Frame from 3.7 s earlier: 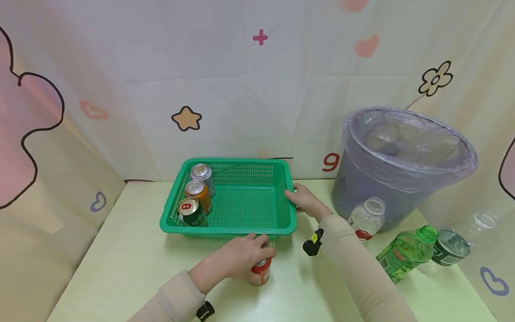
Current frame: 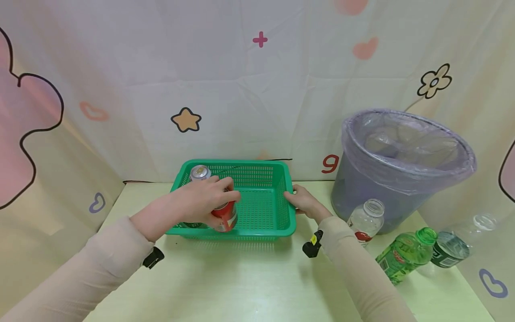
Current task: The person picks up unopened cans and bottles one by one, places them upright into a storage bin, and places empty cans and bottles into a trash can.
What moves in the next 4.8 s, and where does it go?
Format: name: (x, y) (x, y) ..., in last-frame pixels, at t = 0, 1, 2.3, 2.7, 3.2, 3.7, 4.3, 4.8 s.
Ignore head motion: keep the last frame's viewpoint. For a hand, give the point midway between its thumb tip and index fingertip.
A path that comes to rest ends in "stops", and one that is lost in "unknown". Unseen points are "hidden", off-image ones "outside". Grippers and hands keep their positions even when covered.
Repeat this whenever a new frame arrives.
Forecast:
red soda can: (224, 215) (227, 197) (223, 196) (225, 198) (224, 197) (225, 195) (225, 190) (225, 187)
left hand: (233, 212) (236, 192) (234, 191) (235, 193) (235, 192) (234, 190) (233, 184) (234, 179)

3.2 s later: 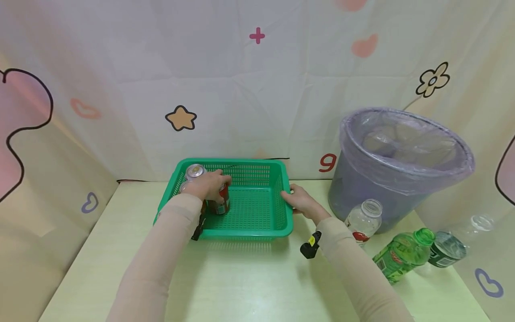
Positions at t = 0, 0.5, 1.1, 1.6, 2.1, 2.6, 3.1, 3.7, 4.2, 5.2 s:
red soda can: (220, 198) (221, 195) (221, 190) (221, 187) (222, 186) (222, 185) (222, 186) (221, 188) (218, 183) (218, 183)
left hand: (232, 192) (230, 189) (230, 183) (231, 178) (230, 174) (231, 175) (232, 174) (236, 174) (239, 176) (236, 187)

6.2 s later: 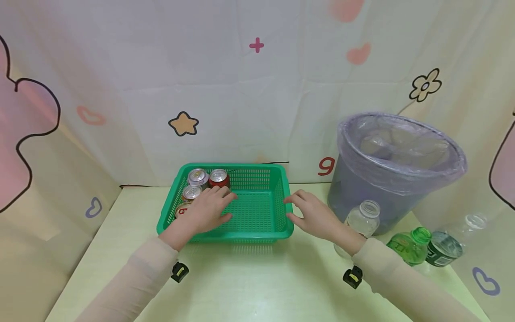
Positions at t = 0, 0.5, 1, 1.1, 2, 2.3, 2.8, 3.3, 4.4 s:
left hand: (239, 204) (250, 204) (263, 201) (266, 200) (296, 188) (305, 184) (320, 175) (335, 168) (346, 147)
right hand: (285, 207) (297, 216) (311, 224) (313, 226) (336, 223) (348, 218) (374, 212) (401, 213) (438, 223)

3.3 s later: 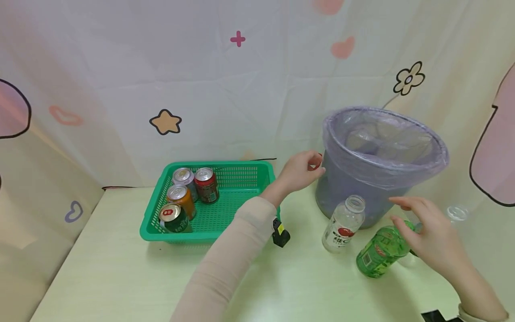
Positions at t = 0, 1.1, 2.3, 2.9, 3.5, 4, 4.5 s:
left hand: (321, 165) (331, 143) (336, 143) stops
right hand: (385, 207) (421, 217) (431, 222) (418, 226) (409, 232) (404, 236) (397, 237)

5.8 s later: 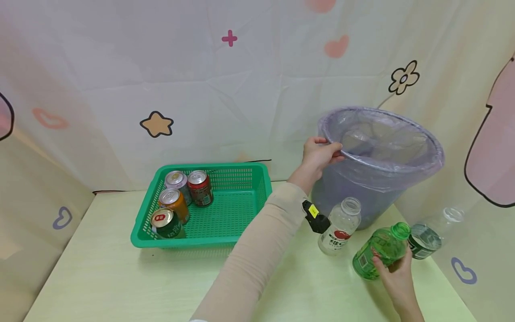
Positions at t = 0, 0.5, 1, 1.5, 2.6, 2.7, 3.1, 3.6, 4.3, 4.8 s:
green plastic bottle: (381, 250) (380, 251) (383, 249) (390, 249) (399, 235) (401, 234) (402, 229) (404, 223) (409, 211) (412, 200)
right hand: (379, 240) (375, 241) (379, 240) (386, 239) (392, 224) (393, 223) (394, 218) (395, 213) (398, 202) (401, 194)

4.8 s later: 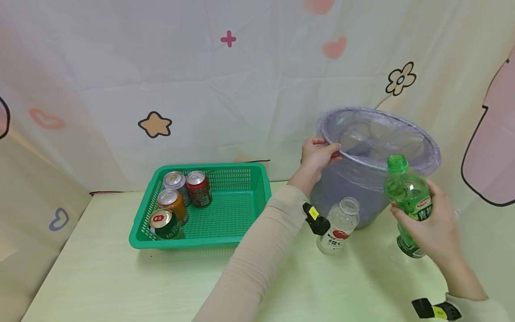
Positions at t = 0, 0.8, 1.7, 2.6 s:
green plastic bottle: (410, 199) (414, 182) (434, 159) (431, 133)
right hand: (398, 193) (401, 177) (418, 155) (415, 128)

